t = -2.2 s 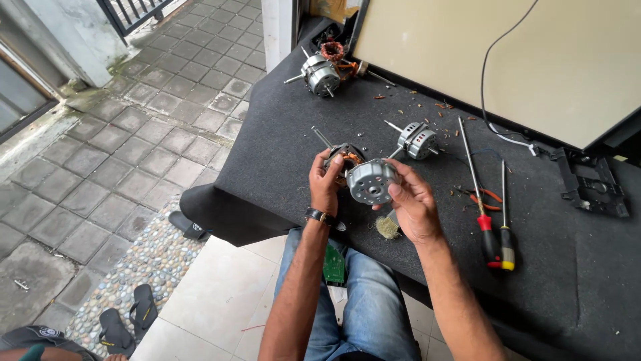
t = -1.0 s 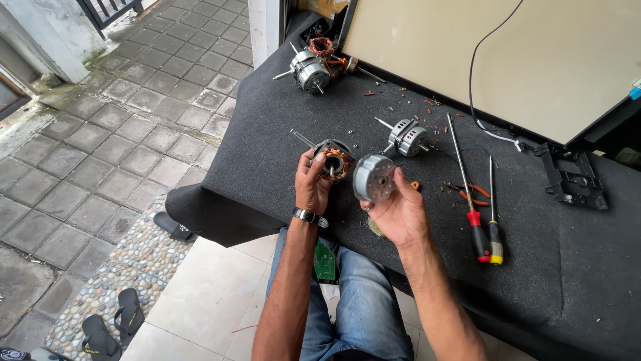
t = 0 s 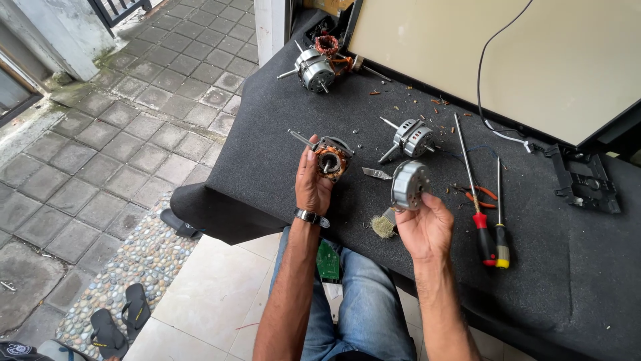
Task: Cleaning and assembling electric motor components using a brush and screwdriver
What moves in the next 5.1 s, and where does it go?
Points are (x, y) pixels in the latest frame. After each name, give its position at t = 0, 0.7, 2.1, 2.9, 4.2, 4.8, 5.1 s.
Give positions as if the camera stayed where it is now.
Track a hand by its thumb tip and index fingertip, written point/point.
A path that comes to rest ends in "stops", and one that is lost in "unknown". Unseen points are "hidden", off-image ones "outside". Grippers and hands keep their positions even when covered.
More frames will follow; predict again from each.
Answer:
perforated silver motor end cover: (410, 186) (330, 184) (345, 172) (345, 182) (337, 181) stops
left hand: (312, 152)/(315, 138) (313, 158)/(315, 143) (321, 153)/(320, 138) (319, 153)/(319, 138) (321, 154)/(322, 140) (324, 154)/(323, 140) (311, 153)/(329, 140)
right hand: (424, 195)/(424, 178) (327, 186)/(332, 163) (355, 153)/(354, 138) (358, 168)/(372, 149) (356, 183)/(367, 162) (355, 178)/(358, 161) (356, 175)/(358, 160)

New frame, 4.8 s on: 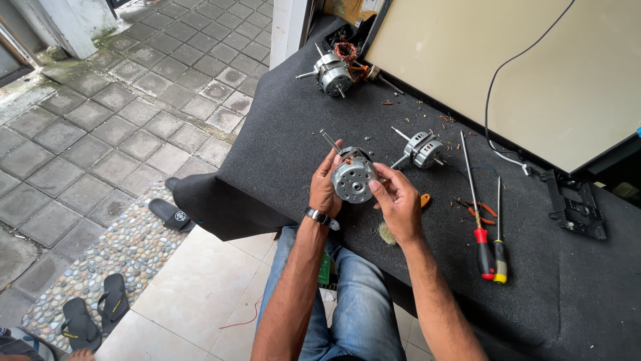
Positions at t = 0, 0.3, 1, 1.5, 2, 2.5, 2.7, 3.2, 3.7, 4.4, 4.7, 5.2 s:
left hand: (340, 156)/(339, 142) (328, 153)/(345, 143) (341, 159)/(346, 143) (340, 158)/(345, 144) (356, 170)/(348, 143) (338, 159)/(350, 142) (336, 158)/(350, 142) (332, 159)/(349, 143) (348, 167)/(347, 144) (359, 171)/(344, 141) stops
right hand: (372, 182)/(376, 166) (374, 179)/(376, 164) (374, 176)/(379, 169) (374, 179)/(380, 173) (378, 177)/(384, 171) (376, 174)/(381, 167) (376, 174)/(381, 166) (375, 175)/(379, 167) (374, 174)/(380, 168) (371, 175)/(380, 165) (363, 179)/(373, 154) (360, 178)/(367, 155)

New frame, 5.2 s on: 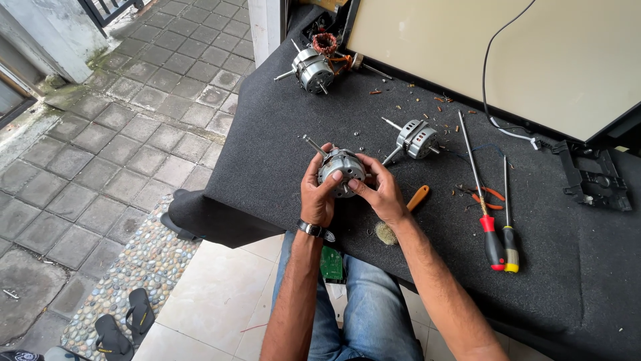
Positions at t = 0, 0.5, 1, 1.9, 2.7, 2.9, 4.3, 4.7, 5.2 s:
motor body with copper windings and shaft: (340, 157) (338, 155) (341, 161) (320, 147) (284, 149) (288, 149) (289, 155) stops
perforated silver motor end cover: (343, 176) (340, 173) (342, 178) (320, 165) (291, 166) (294, 166) stops
left hand: (343, 173)/(328, 145) (335, 170)/(323, 145) (338, 179)/(321, 150) (315, 166)/(299, 146) (289, 165)/(264, 144) (294, 166)/(267, 144) (308, 172)/(277, 144) (308, 173)/(278, 142) (309, 176)/(283, 143)
right hand: (348, 183)/(354, 156) (340, 188)/(351, 153) (344, 190)/(354, 155) (377, 166)/(373, 162) (298, 200)/(301, 194) (314, 193)/(317, 192) (309, 160)/(303, 159) (304, 156)/(301, 156) (305, 160)/(306, 152)

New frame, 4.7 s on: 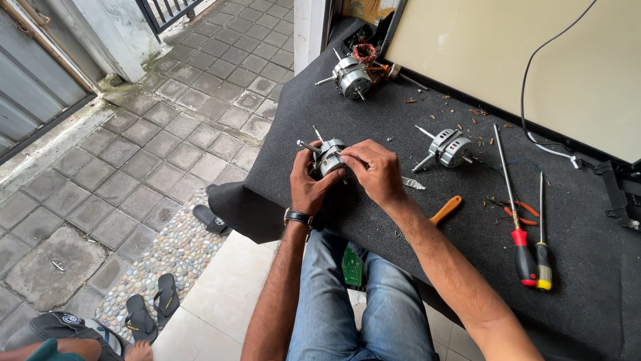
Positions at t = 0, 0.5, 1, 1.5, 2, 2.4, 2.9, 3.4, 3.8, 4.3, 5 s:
motor body with copper windings and shaft: (327, 153) (330, 154) (336, 153) (341, 157) (355, 155) stops
perforated silver motor end cover: (334, 165) (334, 166) (342, 164) (347, 168) (355, 167) (356, 166) (356, 165) (356, 163) (355, 164) (355, 164) (358, 174)
small metal nut: (395, 154) (395, 154) (394, 154) (393, 154) (383, 142) (366, 144) (367, 145) (369, 147) (370, 149) (370, 152) hidden
left hand: (344, 171)/(318, 140) (345, 173)/(323, 141) (346, 177)/(327, 143) (354, 177)/(335, 146) (367, 175)/(356, 142) (369, 176)/(359, 142) (369, 175)/(358, 142) (373, 166)/(361, 143) (370, 165)/(361, 143) (371, 166)/(362, 146) (366, 167)/(362, 149)
right hand: (343, 154)/(340, 154) (343, 158)/(344, 150) (354, 147)/(355, 148) (393, 156)/(393, 152) (386, 137)/(383, 138) (367, 142)/(364, 142) (368, 144)/(367, 145) (371, 145)/(368, 145) (372, 149)/(370, 148) stops

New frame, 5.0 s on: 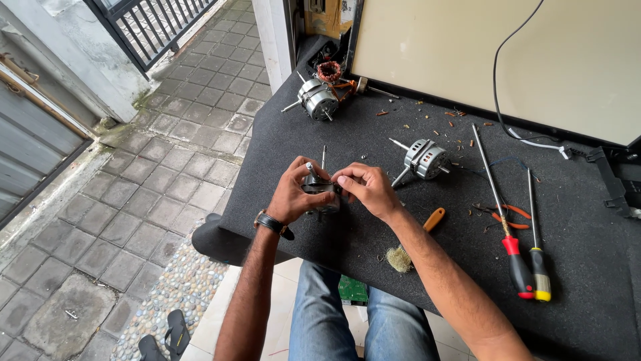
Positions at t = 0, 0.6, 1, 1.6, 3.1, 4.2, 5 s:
yellow and black screwdriver: (537, 252) (537, 252) (537, 252) (537, 252) (534, 256) (388, 282) (387, 282)
left hand: (333, 196)/(326, 178) (329, 194)/(327, 177) (325, 192)/(324, 175) (328, 189)/(326, 175) (316, 181)/(316, 180) stops
right hand: (338, 178)/(332, 177) (337, 178)/(330, 177) (329, 185)/(327, 178) (333, 183)/(331, 175) (535, 279)/(529, 266) (396, 303)/(394, 282) (394, 302)/(392, 283)

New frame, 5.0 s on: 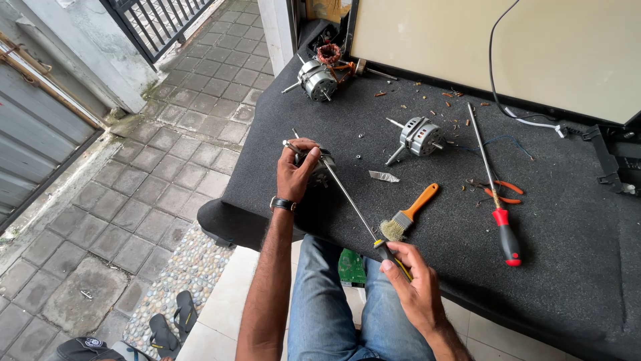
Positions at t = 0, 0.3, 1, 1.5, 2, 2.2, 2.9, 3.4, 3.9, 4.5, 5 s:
yellow and black screwdriver: (381, 246) (381, 246) (381, 246) (381, 245) (381, 245) (380, 245) (387, 247) (381, 252) (376, 253) (377, 261) (375, 255)
left hand: (316, 150)/(315, 148) (316, 150)/(316, 149) (316, 150)/(315, 149) (316, 150)/(316, 150) (317, 150)/(315, 149) (317, 150)/(315, 150) (323, 153)/(322, 153) (323, 154)/(323, 153) (322, 152)/(322, 151) (326, 162)/(324, 156) (326, 161)/(322, 151)
right hand: (387, 264)/(386, 248) (387, 265)/(387, 249) (389, 264)/(388, 248) (389, 263)/(387, 249) (388, 263)/(387, 248) (388, 263)/(387, 249) (387, 259)/(396, 254) (388, 257)/(388, 263) (387, 253)/(374, 265) (383, 258)/(367, 271) (378, 257)/(368, 262)

